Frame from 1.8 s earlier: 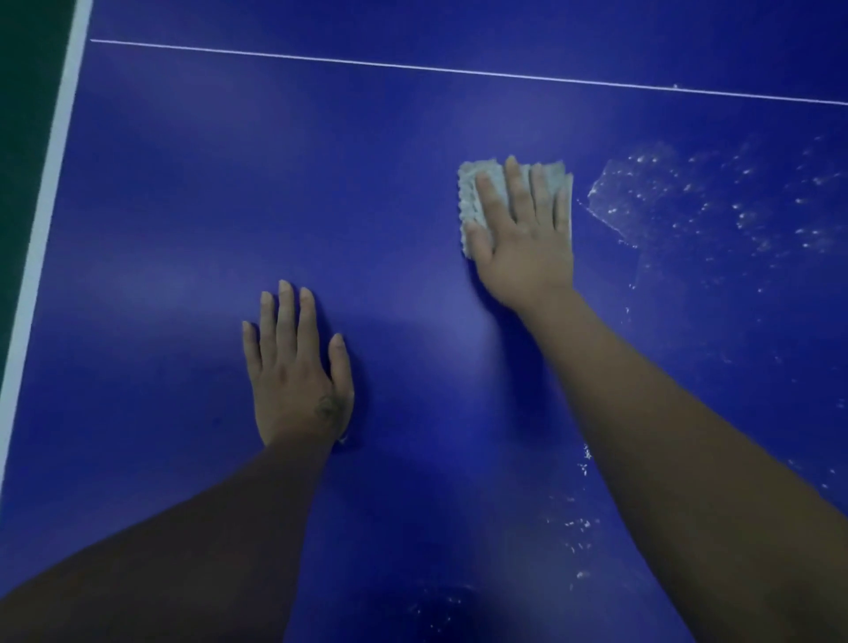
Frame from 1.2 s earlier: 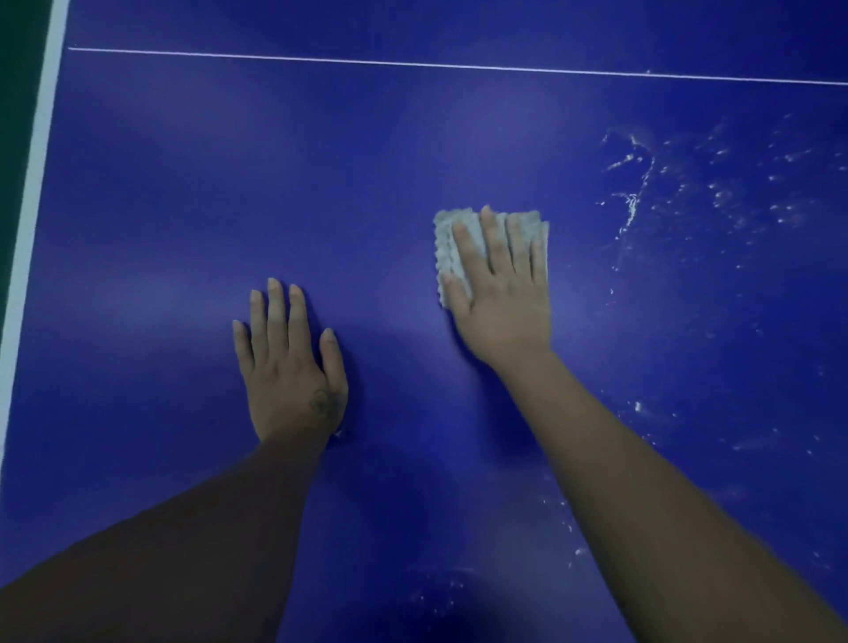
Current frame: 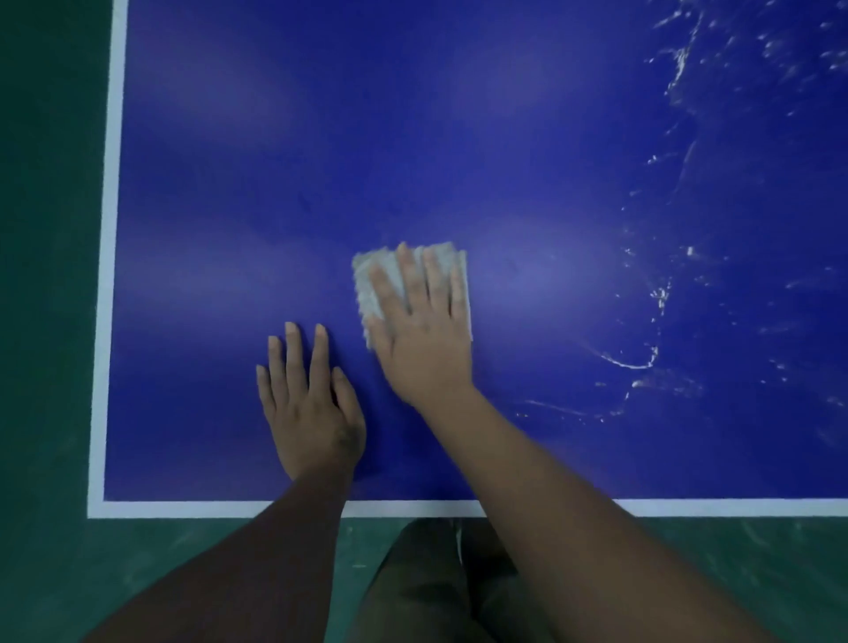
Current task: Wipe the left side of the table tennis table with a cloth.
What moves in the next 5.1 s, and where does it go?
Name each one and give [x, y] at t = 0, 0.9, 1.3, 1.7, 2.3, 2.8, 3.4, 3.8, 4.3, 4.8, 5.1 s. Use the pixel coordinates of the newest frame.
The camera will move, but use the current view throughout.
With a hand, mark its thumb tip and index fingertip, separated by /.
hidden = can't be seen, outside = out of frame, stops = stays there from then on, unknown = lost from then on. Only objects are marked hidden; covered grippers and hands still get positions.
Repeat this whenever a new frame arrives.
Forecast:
light blue cloth: [412, 296] [596, 394] [472, 460] [571, 445] [685, 453] [725, 395] [731, 314] [576, 250] [592, 261] [738, 194] [588, 168]
left hand: [328, 370]/[308, 329] [327, 372]/[307, 331] [330, 374]/[307, 333] [341, 373]/[308, 333] [514, 320]/[479, 280] [513, 293]/[475, 253] [503, 292]/[473, 252] [495, 294]/[471, 253] [494, 295]/[466, 256] stops
right hand: [377, 311]/[386, 261] [555, 398]/[581, 355] [435, 478]/[441, 425] [529, 448]/[548, 396] [644, 459]/[660, 406] [686, 408]/[698, 356] [692, 327]/[703, 278] [544, 269]/[543, 220] [558, 274]/[561, 226] [697, 199]/[722, 158] [548, 179]/[559, 132]

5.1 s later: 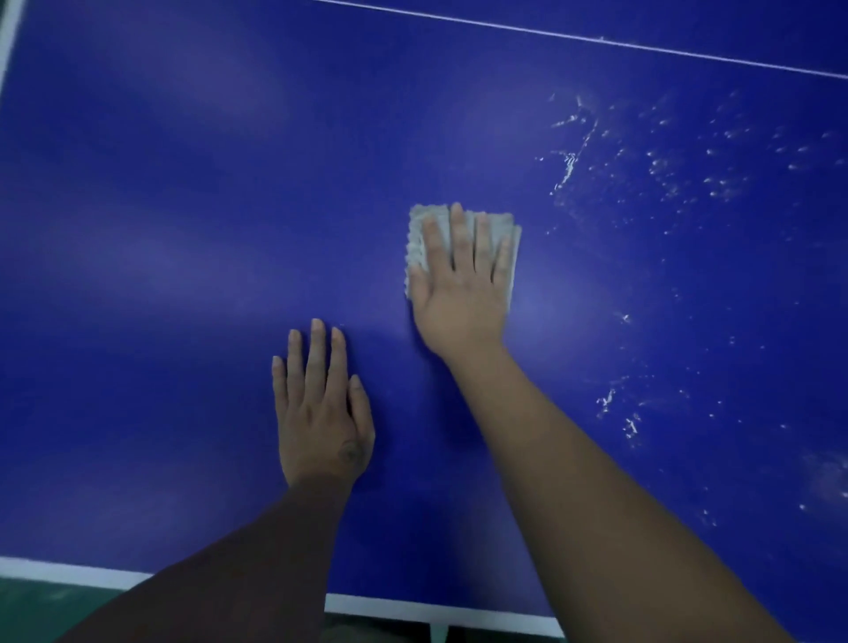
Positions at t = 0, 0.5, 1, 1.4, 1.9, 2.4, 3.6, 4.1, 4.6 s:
light blue cloth: [461, 259] [501, 268] [623, 229] [516, 175] [533, 155] [608, 137] [718, 148] [664, 180] [604, 173]
left hand: [346, 378]/[324, 333] [346, 376]/[325, 334] [349, 362]/[324, 327] [439, 228]/[401, 190] stops
right hand: [419, 264]/[437, 218] [459, 268]/[482, 225] [585, 227]/[614, 195] [479, 178]/[495, 137] [495, 158]/[512, 117] [571, 133]/[600, 101] [697, 130]/[731, 111] [638, 180]/[665, 147] [578, 173]/[599, 133]

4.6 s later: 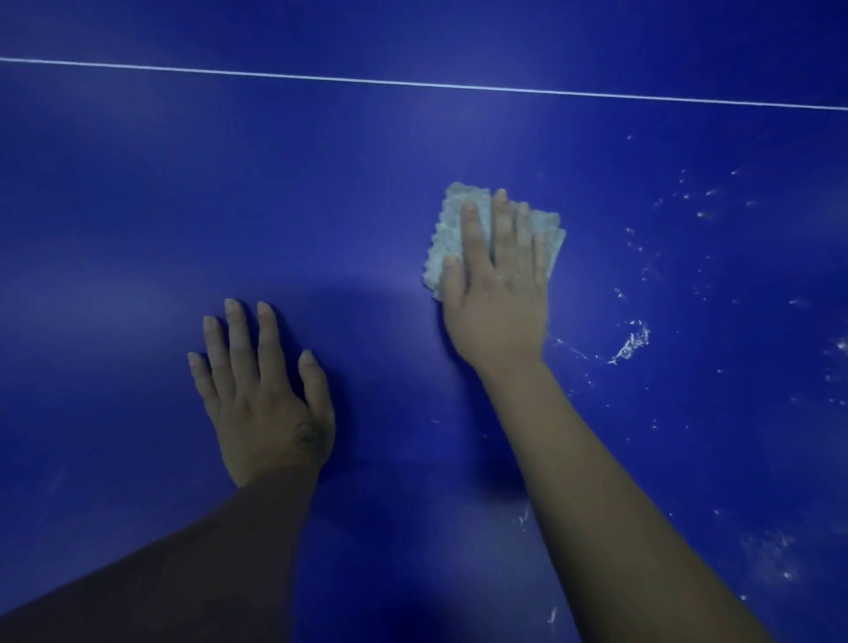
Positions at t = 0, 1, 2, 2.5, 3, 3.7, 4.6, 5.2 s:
light blue cloth: [493, 252] [515, 379] [608, 554] [532, 621] outside outside outside outside
left hand: [297, 354]/[247, 308] [289, 362]/[259, 316] [335, 569]/[303, 506] [330, 569]/[305, 513] [330, 578]/[306, 518] [489, 606]/[458, 546] [485, 599]/[462, 543] [482, 596]/[462, 543]
right hand: [462, 256]/[482, 204] [469, 374]/[500, 326] [558, 552]/[605, 501] [485, 634]/[513, 567] outside outside outside outside

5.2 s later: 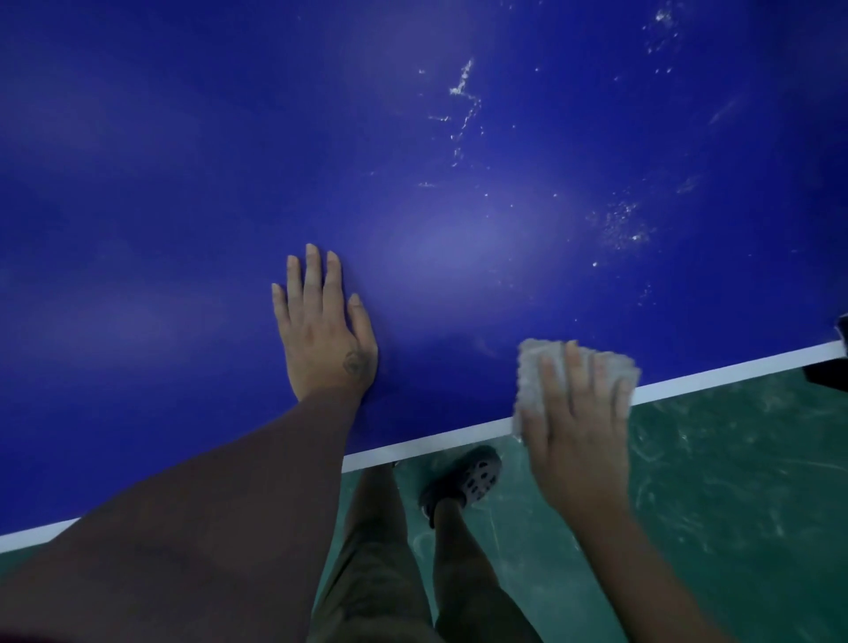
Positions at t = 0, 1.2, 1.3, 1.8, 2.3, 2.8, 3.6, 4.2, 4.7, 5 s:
light blue cloth: [574, 394] [441, 250] [392, 226] [430, 193] [509, 125] [495, 48] outside outside outside outside
left hand: [345, 295]/[318, 255] [338, 297]/[310, 257] [339, 299]/[310, 260] [340, 300]/[314, 261] [340, 298]/[314, 257] [358, 121]/[319, 96] [345, 105]/[305, 76] stops
right hand: [538, 405]/[555, 356] [404, 262]/[411, 209] [358, 250]/[357, 198] [394, 209]/[401, 158] [482, 136]/[487, 88] [467, 61]/[471, 14] outside outside outside outside

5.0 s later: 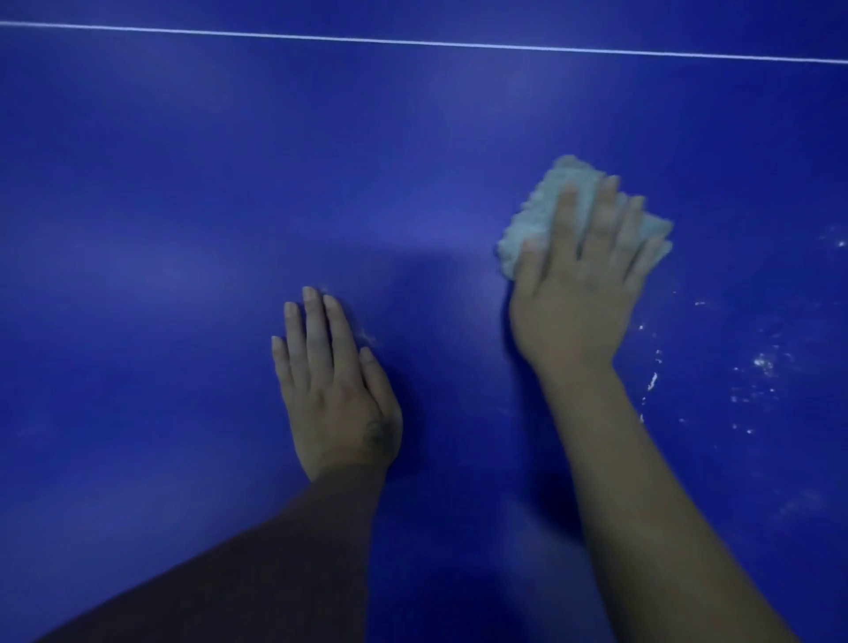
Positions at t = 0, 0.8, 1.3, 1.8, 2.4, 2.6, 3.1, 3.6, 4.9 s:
light blue cloth: [582, 239] [415, 275] [564, 436] [529, 280] [590, 321] [655, 374] [661, 196] [688, 214] [826, 285]
left hand: [351, 351]/[315, 302] [303, 362]/[269, 320] [286, 406]/[241, 365] [289, 406]/[241, 368] [366, 395]/[336, 348] [490, 357]/[445, 304] stops
right hand: [542, 238]/[582, 186] [364, 282]/[394, 224] [521, 434]/[559, 381] [483, 289]/[510, 235] [555, 344]/[571, 275] [638, 406]/[664, 327] [656, 214]/[641, 137] [662, 231]/[660, 168] [789, 287]/[829, 230]

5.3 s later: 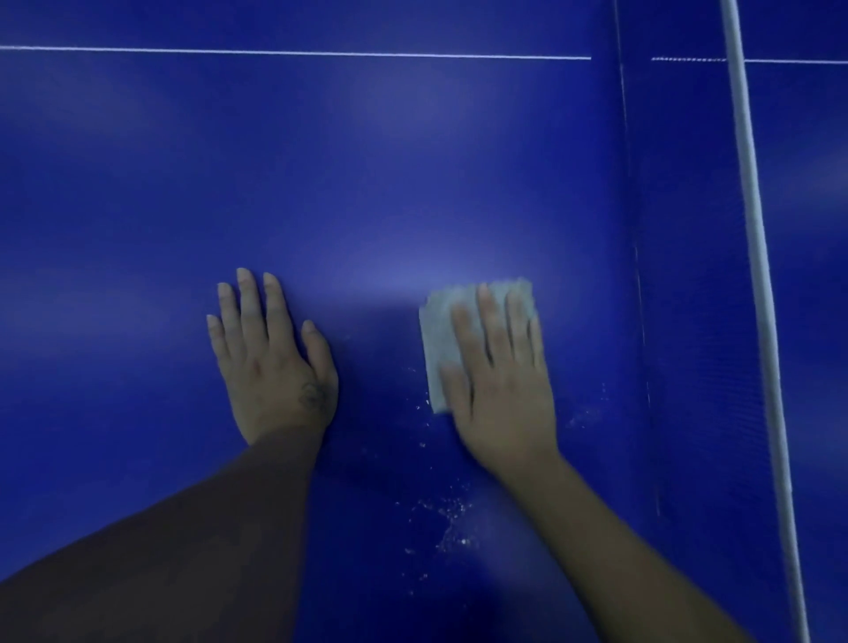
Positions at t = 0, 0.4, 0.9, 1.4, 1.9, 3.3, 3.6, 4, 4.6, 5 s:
light blue cloth: [482, 345] [403, 249] [404, 355] [414, 410] [539, 450] [500, 485] [420, 479] [541, 417] [603, 567] outside
left hand: [297, 323]/[253, 279] [279, 331]/[254, 284] [316, 468]/[264, 424] [308, 468]/[264, 422] [308, 471]/[263, 426] [303, 469]/[263, 425] [295, 473]/[261, 427] [303, 474]/[264, 428] [261, 590]/[240, 528] [236, 617]/[205, 558]
right hand: [455, 357]/[467, 302] [363, 264]/[370, 213] [376, 374]/[368, 316] [391, 434]/[375, 376] [504, 453]/[522, 398] [462, 490]/[484, 433] [379, 488]/[397, 429] [507, 424]/[522, 372] [575, 561]/[606, 509] outside/[560, 628]

